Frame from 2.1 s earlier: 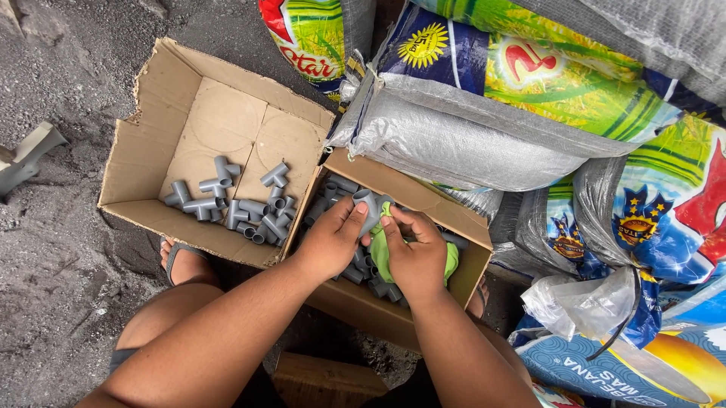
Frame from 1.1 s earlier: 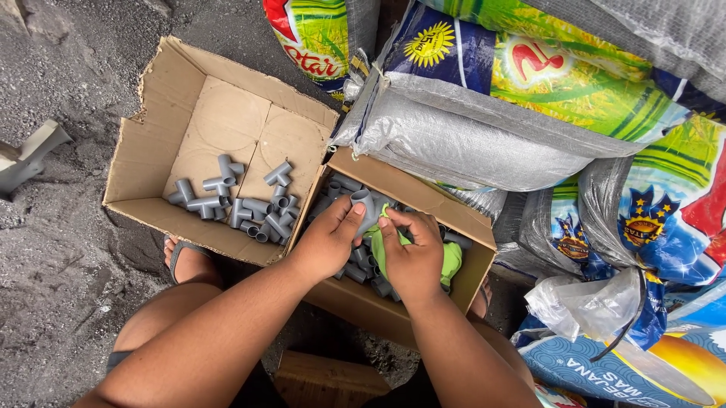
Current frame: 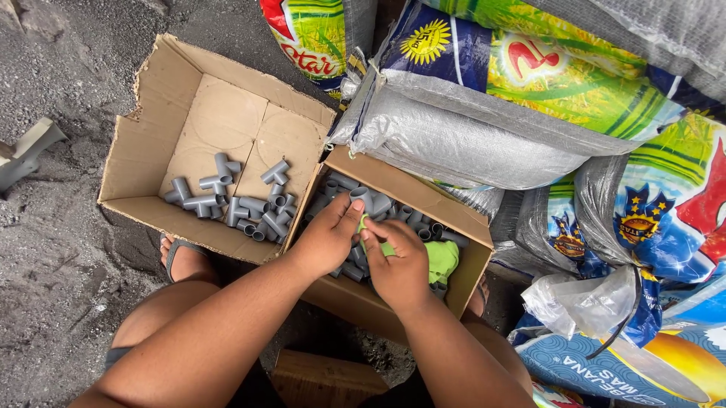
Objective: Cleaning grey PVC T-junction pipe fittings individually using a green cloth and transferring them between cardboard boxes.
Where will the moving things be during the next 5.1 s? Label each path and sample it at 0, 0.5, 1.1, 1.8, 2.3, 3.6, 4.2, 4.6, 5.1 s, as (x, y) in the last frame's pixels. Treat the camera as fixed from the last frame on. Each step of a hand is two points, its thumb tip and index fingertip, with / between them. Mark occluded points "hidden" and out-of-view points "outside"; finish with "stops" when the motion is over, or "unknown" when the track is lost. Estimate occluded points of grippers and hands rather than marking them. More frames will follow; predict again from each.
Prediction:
grey PVC T-fitting: (362, 204) (350, 202) (355, 203) (379, 210) (356, 204) (360, 204) (360, 209) stops
green cloth: (429, 256) (425, 255) (410, 250) (413, 251) (421, 253) (434, 259) (413, 251) (419, 254) (420, 254)
left hand: (354, 201)/(364, 218) (345, 202)/(353, 211) (356, 207)/(360, 207) (379, 212)/(383, 212) (356, 206)/(363, 208) (350, 209)/(359, 218) (360, 209)/(364, 220) (360, 211)/(366, 223) (357, 212)/(364, 227)
right hand: (367, 230)/(366, 218) (365, 222)/(365, 204) (373, 217)/(375, 209) (395, 221)/(394, 215) (371, 221)/(371, 215) (362, 234)/(364, 226) (380, 217)/(379, 211) (375, 222)/(376, 216) (383, 217)/(382, 213)

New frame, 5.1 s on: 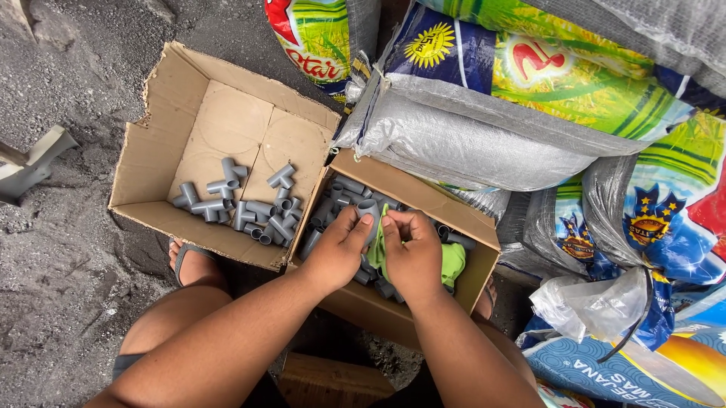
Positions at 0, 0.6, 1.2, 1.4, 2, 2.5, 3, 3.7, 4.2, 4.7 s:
grey PVC T-fitting: (369, 216) (355, 216) (359, 208) (366, 218) (373, 224) (365, 216) (367, 223) (382, 245) (400, 233) (379, 216)
green cloth: (427, 256) (433, 257) (434, 261) (429, 256) (432, 258) (436, 262) (430, 266) (442, 269) (409, 267) (421, 242)
left hand: (363, 215)/(370, 230) (353, 216)/(359, 230) (353, 210)/(360, 228) (366, 209)/(368, 233) (382, 229)/(382, 217) (368, 218)/(369, 214) (373, 231)/(376, 227) (367, 231)/(381, 255) (396, 230)/(396, 222) (382, 223)/(375, 209)
right hand: (389, 220)/(388, 216) (374, 223)/(373, 220) (366, 235)/(365, 222) (385, 226)/(385, 208) (392, 228)/(389, 206) (359, 255)/(383, 206) (367, 252)/(382, 203) (359, 267)/(386, 220) (425, 231)/(414, 215) (407, 221)/(401, 202)

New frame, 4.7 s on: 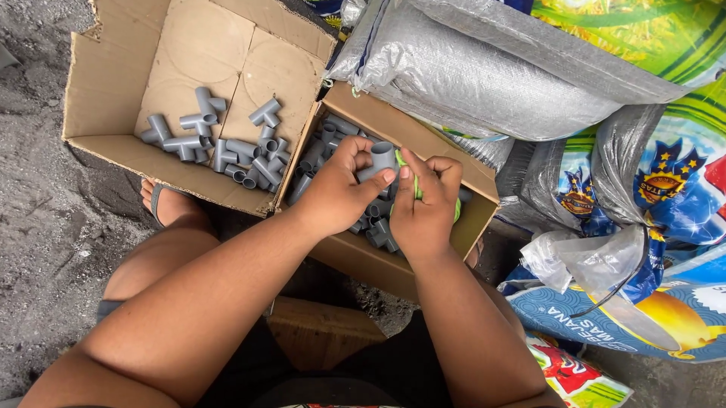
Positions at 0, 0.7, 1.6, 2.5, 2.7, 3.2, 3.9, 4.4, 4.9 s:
grey PVC T-fitting: (380, 162) (363, 161) (392, 181) (372, 179) (362, 170) (371, 160) (390, 178) (383, 171) (379, 162)
green cloth: (427, 193) (414, 210) (428, 211) (411, 203) (420, 210) (422, 209) (409, 208) (437, 213) (431, 213)
left hand: (383, 170)/(375, 154) (367, 158)/(358, 161) (395, 162)/(395, 181) (357, 159)/(375, 166) (341, 138)/(363, 162) (374, 163)/(374, 166) (386, 176)/(394, 148) (381, 173)/(389, 158) (359, 174)/(376, 139)
right hand: (412, 169)/(408, 146) (387, 183)/(383, 161) (408, 196)/(404, 186) (395, 182)/(395, 165) (374, 191)/(373, 180) (382, 182)/(381, 173) (408, 183)/(409, 181) (394, 191)/(392, 189) (378, 184)/(376, 178)

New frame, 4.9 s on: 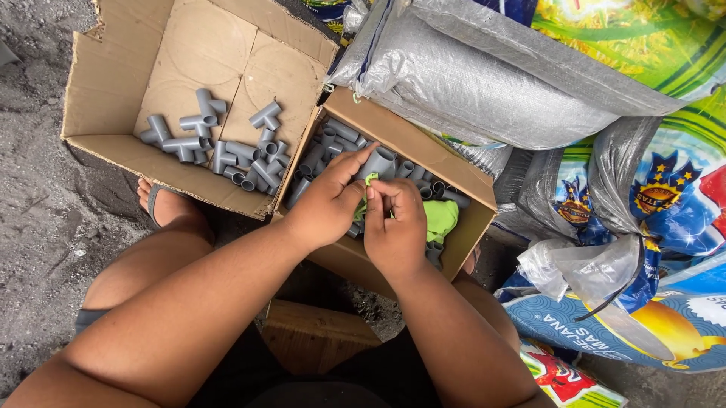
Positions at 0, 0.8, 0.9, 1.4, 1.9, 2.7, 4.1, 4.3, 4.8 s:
grey PVC T-fitting: (378, 167) (375, 176) (382, 177) (421, 167) (387, 175) (381, 173) (402, 179) stops
green cloth: (429, 219) (385, 215) (383, 216) (392, 212) (380, 199) (402, 205) (399, 216) stops
left hand: (358, 178)/(375, 144) (376, 198)/(377, 164) (381, 193)/(383, 165) (380, 161)/(385, 147) (364, 163)/(364, 152) (361, 172)/(373, 157) (381, 190)/(386, 178) stops
right hand: (377, 188)/(375, 183) (374, 178)/(381, 169) (380, 177)/(389, 172) (432, 164)/(436, 169) (378, 185)/(395, 153) (370, 187)/(383, 162) (390, 187)/(400, 176) (396, 184)/(401, 174) (395, 190)/(396, 177)

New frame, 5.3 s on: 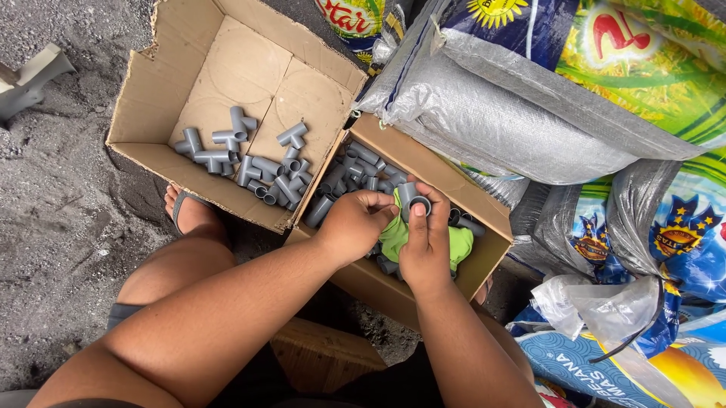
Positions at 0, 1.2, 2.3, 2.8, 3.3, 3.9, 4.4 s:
grey PVC T-fitting: (413, 201) (404, 221) (413, 226) (422, 219) (411, 206) (359, 174) (370, 188)
green cloth: (417, 239) (433, 243) (425, 247) (411, 247) (405, 247) (401, 227) (432, 242)
left hand: (392, 208)/(399, 203) (406, 217)/(409, 201) (418, 237)/(416, 215) (411, 229)/(408, 220) (402, 209)/(402, 200) (366, 181)/(354, 182) (374, 183)/(371, 199)
right hand: (421, 209)/(418, 190) (435, 193)/(413, 199) (442, 194)/(418, 203) (451, 199)/(432, 208) (424, 193)/(407, 189) (415, 201)/(411, 186) (377, 216)/(375, 206)

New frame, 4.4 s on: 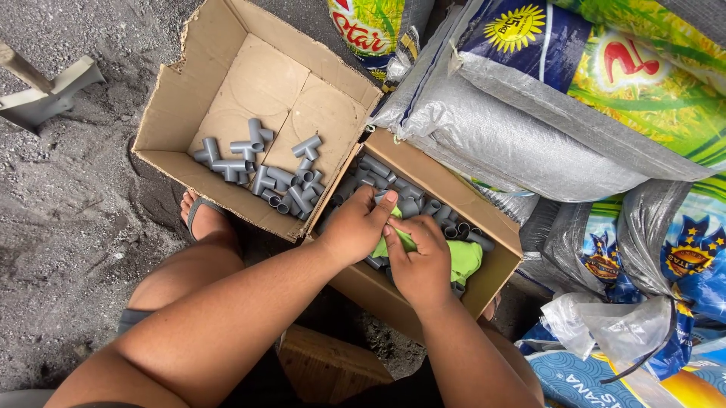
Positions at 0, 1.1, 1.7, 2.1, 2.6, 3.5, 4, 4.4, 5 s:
grey PVC T-fitting: (383, 199) (378, 205) (394, 206) (387, 210) (397, 213) (332, 183) (249, 119) stops
green cloth: (445, 254) (438, 258) (451, 244) (475, 253) (477, 258) (417, 230) (419, 225) (516, 256) (543, 276)
left hand: (388, 194)/(384, 211) (366, 189)/(366, 207) (392, 189)/(392, 207) (405, 194)/(407, 213) (398, 189)/(407, 216) (329, 176)/(329, 186) (359, 204)/(344, 202) (393, 225)/(383, 213) (389, 256)/(393, 244)
right hand: (390, 226)/(389, 217) (366, 230)/(364, 220) (423, 215)/(422, 199) (419, 232)/(419, 219) (407, 241)/(401, 238) (408, 199)/(408, 188) (443, 197)/(448, 187) (576, 222)/(592, 219) (611, 251)/(624, 248)

